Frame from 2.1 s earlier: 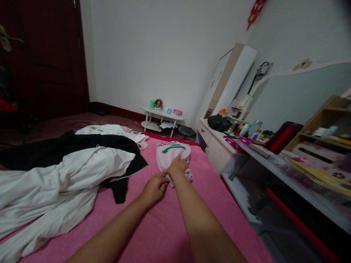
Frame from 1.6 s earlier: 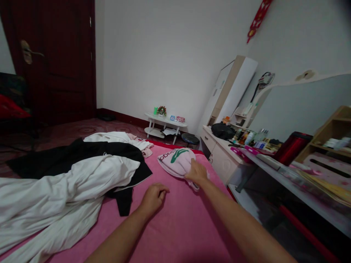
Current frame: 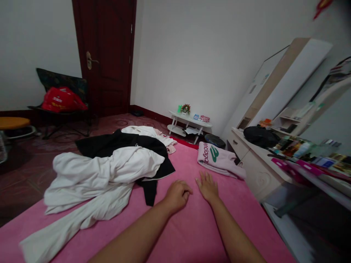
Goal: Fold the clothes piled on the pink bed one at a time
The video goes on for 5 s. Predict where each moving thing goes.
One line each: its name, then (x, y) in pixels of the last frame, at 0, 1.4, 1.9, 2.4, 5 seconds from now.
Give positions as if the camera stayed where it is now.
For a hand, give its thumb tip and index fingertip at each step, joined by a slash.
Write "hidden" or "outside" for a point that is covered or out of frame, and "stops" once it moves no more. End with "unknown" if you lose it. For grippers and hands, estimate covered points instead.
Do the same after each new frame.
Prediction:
white long-sleeved shirt: (104, 172) (155, 225) outside (186, 256) (197, 200)
left hand: (188, 193)/(194, 194) outside (195, 244)/(200, 222) (179, 244)/(187, 212) (182, 199)/(180, 215)
right hand: (197, 179)/(201, 172) (207, 194)/(202, 188) (199, 201)/(197, 198) (265, 195)/(263, 200) unknown

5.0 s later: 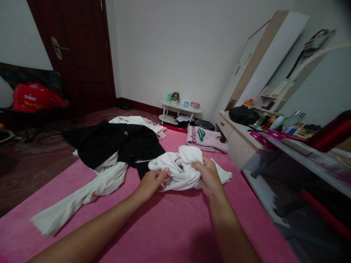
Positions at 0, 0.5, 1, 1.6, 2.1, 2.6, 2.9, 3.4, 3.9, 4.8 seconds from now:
white long-sleeved shirt: (182, 169) (188, 166) (182, 148) (180, 161) (177, 161) (177, 161) (174, 162) (182, 168) (172, 197) (175, 188)
left hand: (168, 169)/(168, 182) (139, 139)/(142, 141) unknown

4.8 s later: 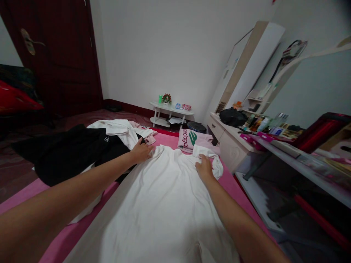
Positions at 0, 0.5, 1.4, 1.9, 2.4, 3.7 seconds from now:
white long-sleeved shirt: (165, 201) (160, 197) (160, 194) (160, 205) (157, 198) (163, 213)
left hand: (151, 156)/(154, 149) (139, 143)/(142, 143) (156, 143)/(155, 133) (157, 177)/(159, 166) outside/(184, 240) outside
right hand: (198, 164)/(196, 157) (200, 153)/(199, 151) (187, 153)/(192, 146) (184, 168)/(185, 160) (204, 170)/(208, 168) outside/(197, 251)

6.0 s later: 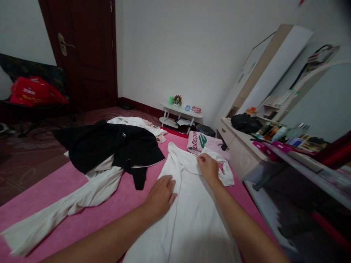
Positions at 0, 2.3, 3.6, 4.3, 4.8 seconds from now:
white long-sleeved shirt: (186, 205) (188, 209) (187, 210) (184, 216) (184, 205)
left hand: (176, 193)/(178, 182) (177, 196)/(180, 183) (177, 196)/(180, 183) (166, 171)/(170, 170) (172, 187)/(175, 173)
right hand: (199, 159)/(198, 159) (219, 172)/(216, 167) (241, 165)/(239, 164) (177, 204)/(175, 202) (185, 162)/(184, 160)

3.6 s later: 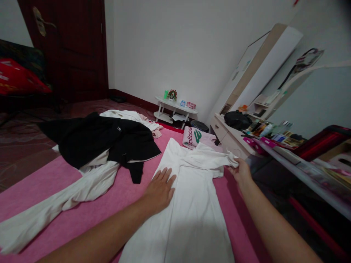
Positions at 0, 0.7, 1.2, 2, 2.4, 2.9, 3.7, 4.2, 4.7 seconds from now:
white long-sleeved shirt: (184, 201) (182, 206) (181, 197) (180, 195) (180, 194) (175, 199) (184, 203) (185, 206) (188, 208)
left hand: (174, 189)/(176, 176) (164, 166)/(168, 165) (169, 180)/(172, 167) (170, 182)/(170, 166) (168, 177)/(175, 173) (166, 178)/(172, 176) (162, 177)/(168, 175) (156, 174)/(166, 172) (135, 241)/(160, 236)
right hand: (234, 159)/(231, 158) (175, 195)/(174, 193) (182, 157)/(180, 155) (183, 155)/(179, 151) (184, 147)/(183, 148) (169, 150)/(169, 146) (148, 251)/(145, 246) (140, 261)/(129, 259) (166, 257)/(159, 257)

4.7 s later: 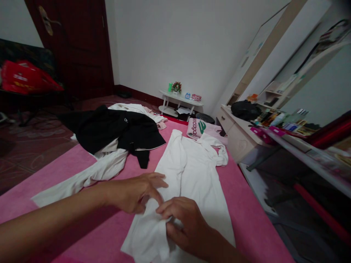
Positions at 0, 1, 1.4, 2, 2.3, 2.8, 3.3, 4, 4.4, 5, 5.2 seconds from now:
white long-sleeved shirt: (189, 186) (187, 194) (189, 187) (191, 184) (185, 189) (183, 188) (175, 181) (179, 179) (184, 170) (176, 192) (174, 196)
left hand: (144, 210)/(164, 207) (177, 187)/(180, 179) (182, 185)/(185, 170) (179, 183)/(184, 171) (174, 177)/(183, 169) (172, 154)/(171, 155) (182, 117)/(180, 126) (187, 177)/(189, 172) (186, 176)/(189, 172) (185, 174)/(187, 170) (183, 172)/(186, 167)
right hand: (169, 222)/(163, 222) (195, 170)/(194, 168) unknown

